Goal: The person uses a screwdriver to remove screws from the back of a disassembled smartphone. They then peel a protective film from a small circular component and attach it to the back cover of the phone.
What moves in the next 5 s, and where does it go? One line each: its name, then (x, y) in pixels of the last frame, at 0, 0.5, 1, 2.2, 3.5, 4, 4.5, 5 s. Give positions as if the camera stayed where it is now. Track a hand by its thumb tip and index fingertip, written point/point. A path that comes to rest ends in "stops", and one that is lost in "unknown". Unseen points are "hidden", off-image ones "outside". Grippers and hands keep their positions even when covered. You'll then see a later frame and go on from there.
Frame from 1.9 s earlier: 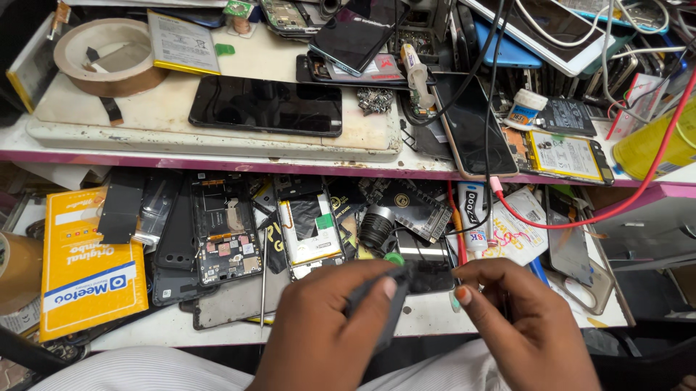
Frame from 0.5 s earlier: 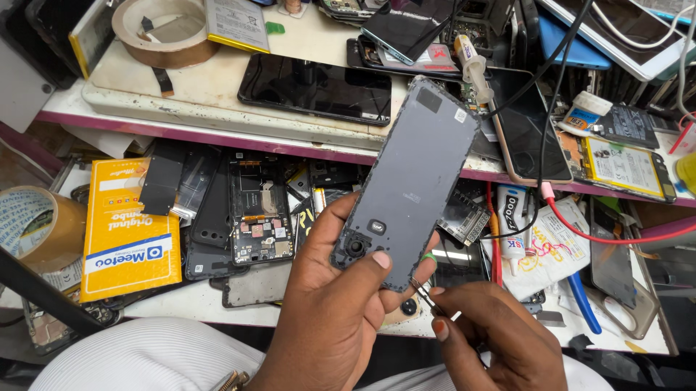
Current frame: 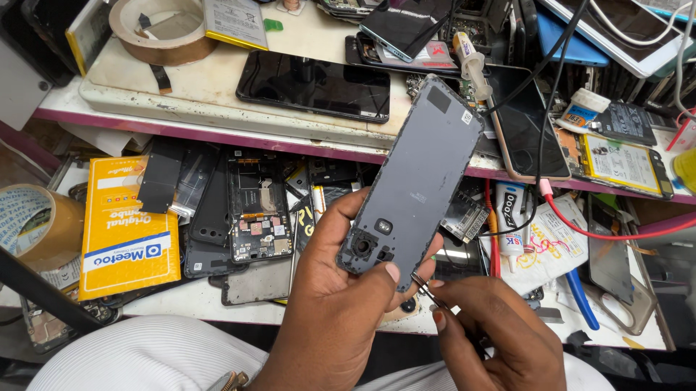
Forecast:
gray phone back cover: (411, 182) (427, 192) (432, 185) (426, 186) (430, 198) (436, 204) stops
metal tweezers: (444, 308) (449, 294) (451, 294) (465, 288) (463, 284) (466, 289) (475, 292) (483, 302)
left hand: (393, 269)/(389, 196) (416, 281)/(407, 208) (422, 275)/(406, 202) (428, 261)/(419, 218) (448, 271)/(423, 216) (449, 284)/(433, 228) (451, 286)/(431, 226) (448, 280)/(424, 221)
right hand: (440, 316)/(438, 292) (454, 303)/(458, 287) (470, 309)/(456, 288) (478, 305)/(473, 285) (471, 304)/(475, 283) (475, 298)/(474, 282) (474, 302)/(484, 291) (465, 305)/(473, 285)

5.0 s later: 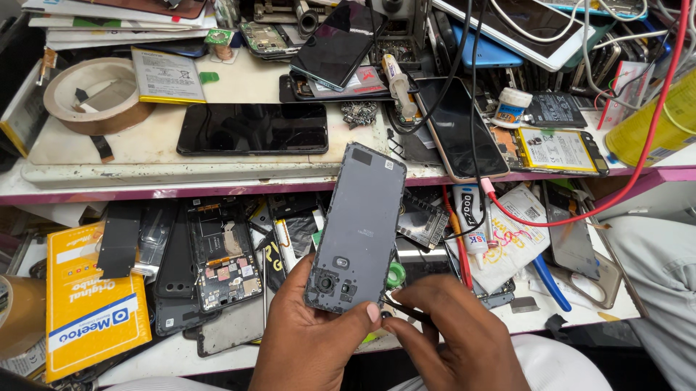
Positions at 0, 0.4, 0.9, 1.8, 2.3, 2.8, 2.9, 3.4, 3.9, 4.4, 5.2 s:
gray phone back cover: (357, 230) (363, 232) (355, 229) (340, 243) (338, 259) (335, 275) (335, 279) (329, 294) (322, 298) (325, 298) (328, 296)
metal tweezers: (413, 314) (407, 308) (399, 311) hidden hidden hidden hidden (387, 314) (375, 317) (377, 319) (371, 320)
left hand: (374, 301)/(353, 246) (377, 308)/(360, 258) (378, 301)/(354, 248) (347, 299)/(336, 257) unknown
right hand: (399, 319)/(402, 300) (410, 309)/(406, 296) (410, 320)/(406, 305) (400, 333)/(390, 313) (419, 291)/(412, 283) unknown

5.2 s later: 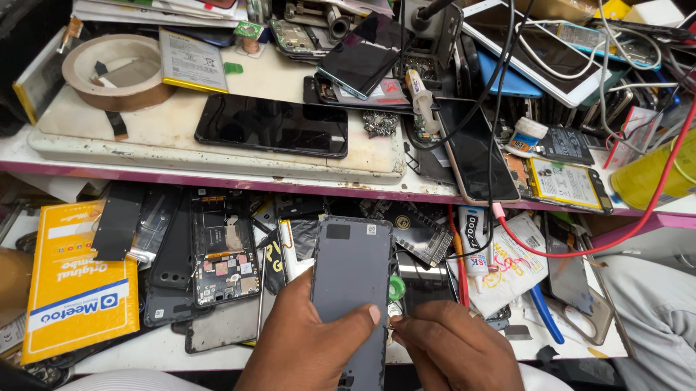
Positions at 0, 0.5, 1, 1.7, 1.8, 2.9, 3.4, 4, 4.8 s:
gray phone back cover: (350, 300) (352, 299) (354, 305) (350, 304) (350, 305) (343, 307) (345, 315) stops
metal tweezers: (391, 330) (397, 334) (401, 340) (412, 345) (404, 342) (390, 339) (391, 341) (396, 345) (405, 347)
left hand: (375, 301)/(373, 272) (375, 310)/(372, 268) (377, 314)/(360, 265) (372, 313)/(355, 267) (371, 314)/(353, 268) (369, 326)/(340, 261) (376, 333)/(345, 255) (381, 332)/(353, 260) (382, 332)/(352, 255)
right hand: (397, 339)/(401, 326) (400, 345)/(401, 322) (403, 348)/(403, 334) (401, 351)/(405, 338) (403, 351)/(402, 340) (394, 350)/(393, 337) (409, 357)/(395, 340) (400, 357)/(405, 345) (394, 360)/(398, 335)

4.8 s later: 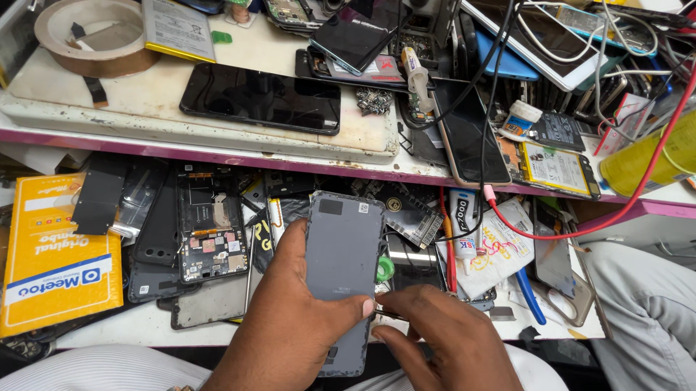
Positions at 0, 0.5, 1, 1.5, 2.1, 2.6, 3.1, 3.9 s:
gray phone back cover: (340, 282) (340, 284) (339, 283) (340, 282) (356, 270) (356, 268) (355, 273) (351, 268)
metal tweezers: (394, 316) (381, 313) (386, 315) (385, 314) (411, 314) (408, 312) stops
left hand: (372, 300)/(344, 228) (362, 289)/(350, 241) (357, 287)/(345, 243) (360, 288)/(346, 243) (354, 280)/(340, 214) (350, 277)/(364, 254) (350, 281)/(360, 264) (347, 276)/(358, 261)
right hand: (382, 329)/(387, 305) (402, 327)/(387, 306) (391, 325)/(389, 311) (391, 324)/(390, 314) (394, 319)/(405, 304) (387, 318)/(391, 300) (389, 319)/(393, 300) (387, 320)/(395, 309)

